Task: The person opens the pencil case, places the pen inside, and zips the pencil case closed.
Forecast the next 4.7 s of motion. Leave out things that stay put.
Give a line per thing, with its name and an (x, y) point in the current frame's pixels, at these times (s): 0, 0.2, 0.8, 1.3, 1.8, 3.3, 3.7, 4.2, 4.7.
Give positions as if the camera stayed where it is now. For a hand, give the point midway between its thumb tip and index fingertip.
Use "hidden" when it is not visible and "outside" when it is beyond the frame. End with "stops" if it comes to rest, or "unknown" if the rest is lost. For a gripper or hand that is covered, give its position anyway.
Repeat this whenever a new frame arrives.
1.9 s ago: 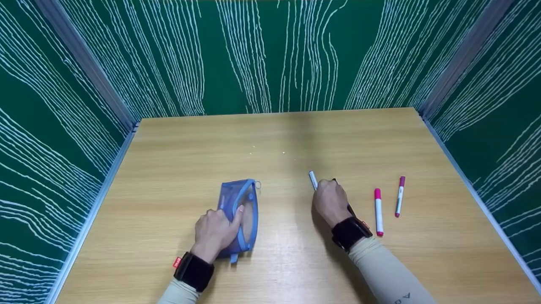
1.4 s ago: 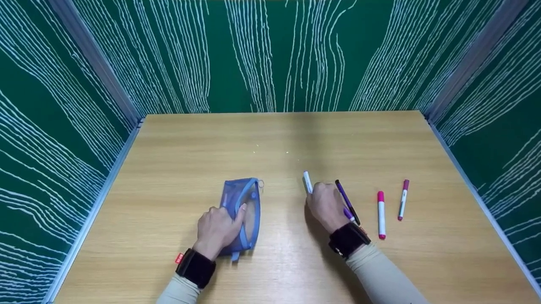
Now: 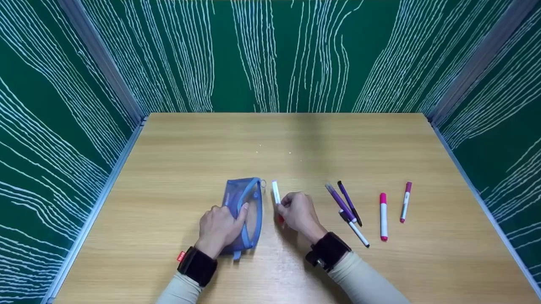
white marker with red cap: (278, 202) (273, 204) (254, 210) (248, 217) stops
right hand: (288, 206) (283, 208) (264, 215) (260, 219) (259, 217) (312, 205) (335, 202) (352, 199) (355, 200)

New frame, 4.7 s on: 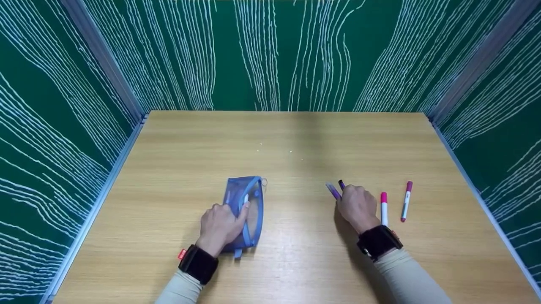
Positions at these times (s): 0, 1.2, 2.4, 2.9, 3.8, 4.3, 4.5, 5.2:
purple pen with clear cap: (340, 198) (330, 191) (283, 207) (263, 213) (250, 216) hidden hidden hidden
right hand: (356, 199) (343, 193) (293, 204) (274, 210) (256, 211) (254, 209) (254, 209) (264, 206)

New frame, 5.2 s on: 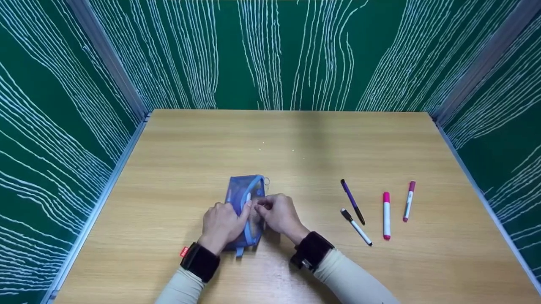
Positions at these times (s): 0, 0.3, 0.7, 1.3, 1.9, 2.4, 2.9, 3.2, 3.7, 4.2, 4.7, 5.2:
white marker with black cap: (356, 227) (356, 227) (356, 227) (356, 227) (356, 227) (356, 227) (355, 225) (354, 223) (338, 218) (315, 218) (296, 215) (275, 215)
right hand: (266, 204) (280, 203) (298, 203) (322, 203) (344, 209) (357, 217) (370, 224) (368, 222) (350, 221) (325, 217) (304, 214) (285, 212)

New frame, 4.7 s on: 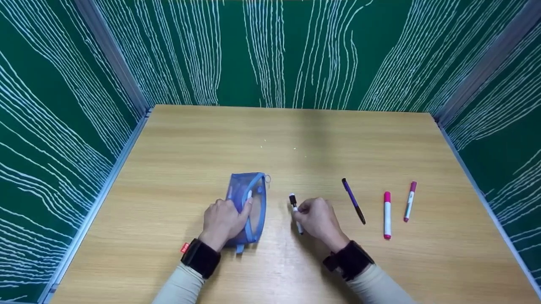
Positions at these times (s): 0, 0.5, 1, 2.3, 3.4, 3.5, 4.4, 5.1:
white marker with black cap: (297, 214) (276, 213) (262, 211) (252, 212) stops
right hand: (305, 212) (286, 210) (273, 210) (270, 209) (302, 199) (305, 198) (334, 194) (359, 199)

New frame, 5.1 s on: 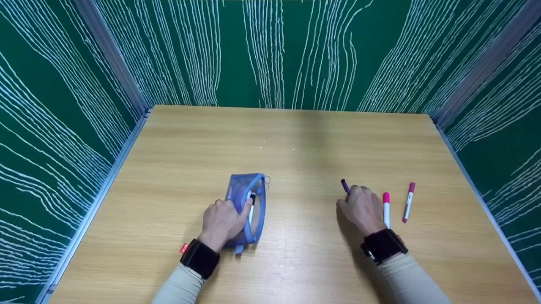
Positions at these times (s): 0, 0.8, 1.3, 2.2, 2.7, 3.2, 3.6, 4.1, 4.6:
purple and black pen: (353, 200) (352, 200) (341, 200) (304, 208) (283, 212) (266, 214) (256, 211) (250, 212) hidden
right hand: (358, 200) (366, 200) (351, 200) (312, 206) (291, 209) (274, 210) (266, 208) (258, 207) (255, 207)

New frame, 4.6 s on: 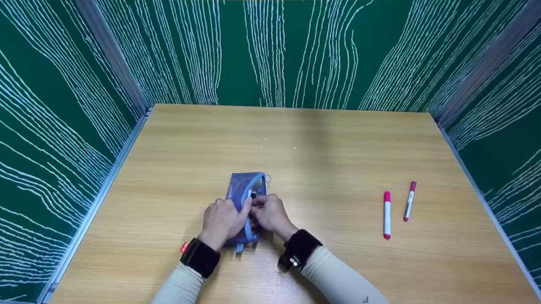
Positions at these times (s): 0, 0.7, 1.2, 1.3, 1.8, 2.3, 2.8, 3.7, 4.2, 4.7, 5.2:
thick white marker with pink cap: (387, 215) (387, 215) (387, 215) (387, 215) (387, 215) (387, 215) (387, 215) (387, 214) (385, 214) (360, 211) (335, 210)
right hand: (256, 206) (271, 202) (286, 199) (289, 198) (305, 195) (329, 194) (359, 196) (399, 210) (400, 214) (368, 211) (344, 206)

